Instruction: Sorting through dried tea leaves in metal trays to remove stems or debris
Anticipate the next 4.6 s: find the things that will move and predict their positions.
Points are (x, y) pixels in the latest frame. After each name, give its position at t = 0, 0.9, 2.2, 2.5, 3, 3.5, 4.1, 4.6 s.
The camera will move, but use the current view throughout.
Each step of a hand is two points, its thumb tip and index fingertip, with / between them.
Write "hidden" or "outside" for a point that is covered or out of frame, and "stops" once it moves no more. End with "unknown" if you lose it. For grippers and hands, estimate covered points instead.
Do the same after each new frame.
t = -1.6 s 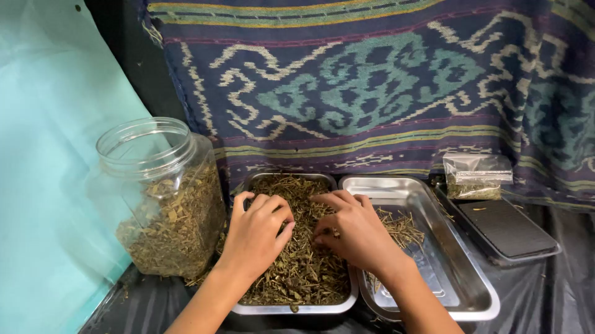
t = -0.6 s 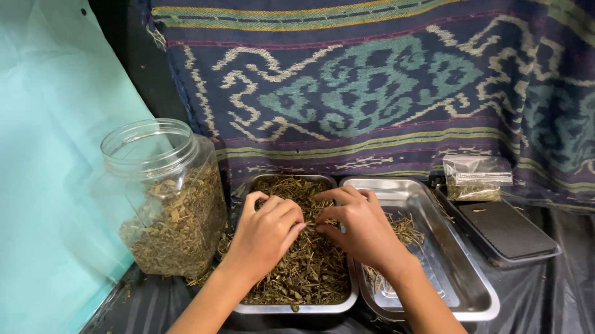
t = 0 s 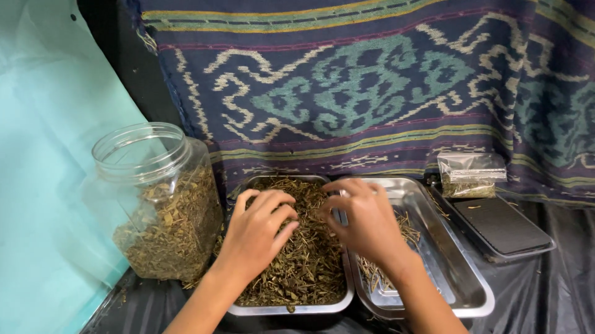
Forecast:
dried green tea leaf: hidden hidden hidden (301, 224) (307, 224) (300, 212) hidden hidden
left hand: (297, 224)/(296, 216) (289, 222)/(287, 221) (292, 222)/(289, 221) (305, 230)/(301, 217) (302, 230)/(307, 217) (291, 211)/(296, 204) (128, 139)/(126, 135) (298, 185)/(302, 184)
right hand: (325, 217)/(320, 216) (309, 251)/(308, 234) (318, 226)/(314, 216) (310, 230)/(313, 224) (306, 233)/(308, 224) (308, 232)/(311, 226) (309, 231)/(312, 227) (317, 239)/(319, 234)

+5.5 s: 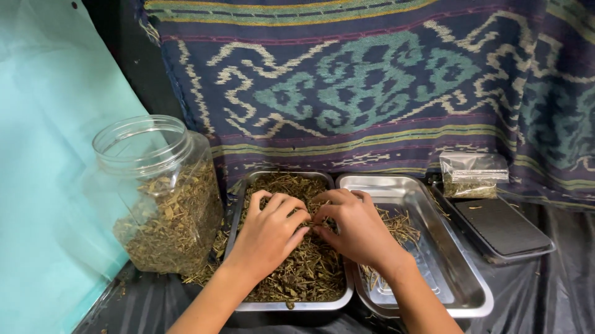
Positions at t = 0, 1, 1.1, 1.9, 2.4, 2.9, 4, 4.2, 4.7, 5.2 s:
left hand: (307, 230)/(306, 219) (306, 225)/(304, 219) (307, 228)/(305, 218) (287, 209)/(286, 211) (297, 216)/(300, 215) (307, 225)/(307, 220) (285, 214)/(282, 216) (285, 214)/(282, 217) (282, 211)/(281, 213) (284, 210)/(280, 210)
right hand: (317, 230)/(317, 225) (315, 230)/(314, 227) (314, 228)/(313, 224) (312, 236)/(310, 230) (316, 234)/(315, 229) (315, 232)/(316, 226) (344, 215)/(343, 211) (325, 235)/(323, 225) (297, 251)/(298, 241) (304, 243)/(304, 242)

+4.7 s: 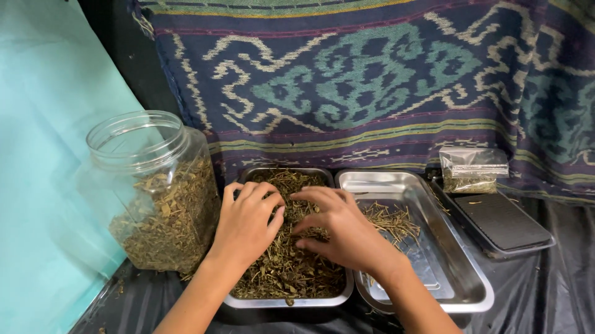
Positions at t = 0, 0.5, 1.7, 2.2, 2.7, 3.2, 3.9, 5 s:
dried dark tea leaf: hidden hidden (305, 217) (296, 192) hidden hidden hidden hidden
left hand: (282, 206)/(280, 208) (283, 206)/(279, 206) (297, 215)/(299, 216) (294, 197)/(291, 195) (153, 131)/(139, 120) (298, 303)/(297, 219) (297, 267)/(291, 219) (286, 243)/(273, 239)
right hand: (297, 247)/(298, 237) (304, 239)/(304, 238) (313, 224)/(313, 221) (320, 211)/(320, 209) (314, 219)/(316, 215) (314, 221)/(316, 213) (314, 226)/(314, 214) (317, 233)/(318, 231)

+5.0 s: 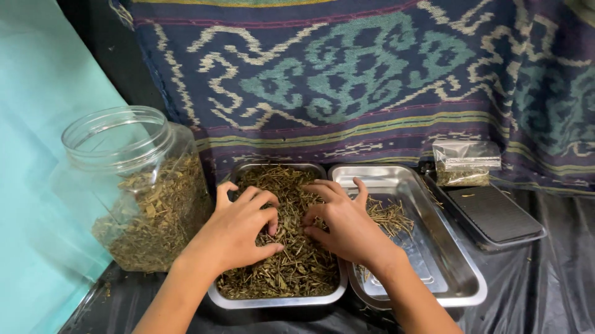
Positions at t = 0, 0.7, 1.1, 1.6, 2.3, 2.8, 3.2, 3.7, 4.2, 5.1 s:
left hand: (278, 243)/(264, 239) (280, 238)/(274, 239) (289, 231)/(280, 222) (284, 238)/(281, 233) (306, 221)/(304, 220) (302, 212)/(291, 213) (277, 202)/(275, 202) (286, 208)/(283, 211) (300, 221)/(299, 219) (287, 211)/(287, 213)
right hand: (310, 231)/(311, 230) (313, 228)/(314, 228) (308, 239)/(316, 232) (305, 233)/(312, 224) (299, 232)/(302, 219) (297, 226)/(299, 218) (354, 201)/(354, 202) (312, 236)/(312, 231) (311, 219)/(311, 220) (305, 251)/(307, 248)

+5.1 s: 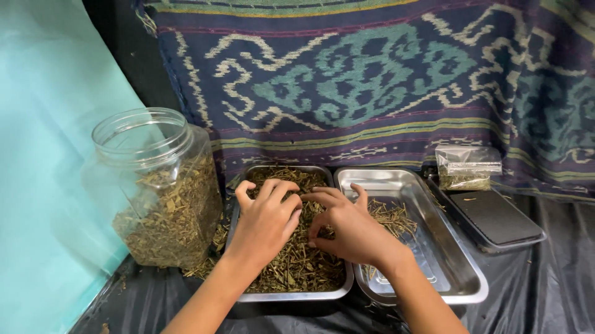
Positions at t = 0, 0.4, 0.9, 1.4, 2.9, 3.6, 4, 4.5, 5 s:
left hand: (296, 208)/(296, 210) (295, 209)/(293, 207) (297, 213)/(295, 214) (294, 209)/(294, 213) (290, 209)/(287, 212) (305, 220)/(303, 218) (313, 241)/(310, 227) (309, 238)/(309, 233) (301, 224)/(299, 221)
right hand: (313, 245)/(316, 243) (305, 234)/(312, 232) (314, 236)/(315, 230) (318, 220)/(324, 220) (325, 223)/(330, 223) (320, 219)/(322, 218) (326, 216)/(330, 213) (344, 205)/(347, 201) (323, 230)/(324, 229)

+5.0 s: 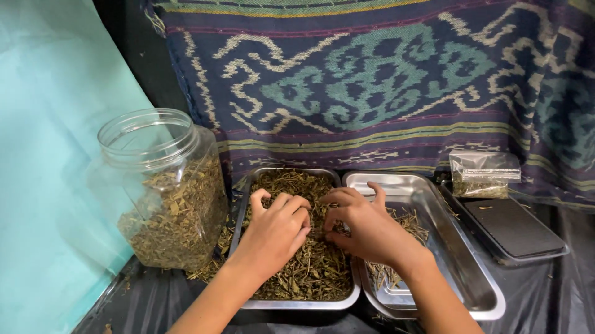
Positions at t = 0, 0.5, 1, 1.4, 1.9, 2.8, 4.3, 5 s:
left hand: (307, 230)/(306, 227) (307, 230)/(304, 229) (311, 231)/(312, 224) (315, 229)/(313, 223) (296, 214)/(295, 215) (297, 211)/(296, 215) (332, 235)/(321, 199) (316, 215)/(317, 207)
right hand: (329, 237)/(331, 236) (324, 242)/(329, 237) (323, 223)/(327, 221) (323, 228)/(327, 225) (369, 216)/(366, 217) (325, 251)/(327, 247) (327, 207)/(328, 209) (328, 205)/(328, 204)

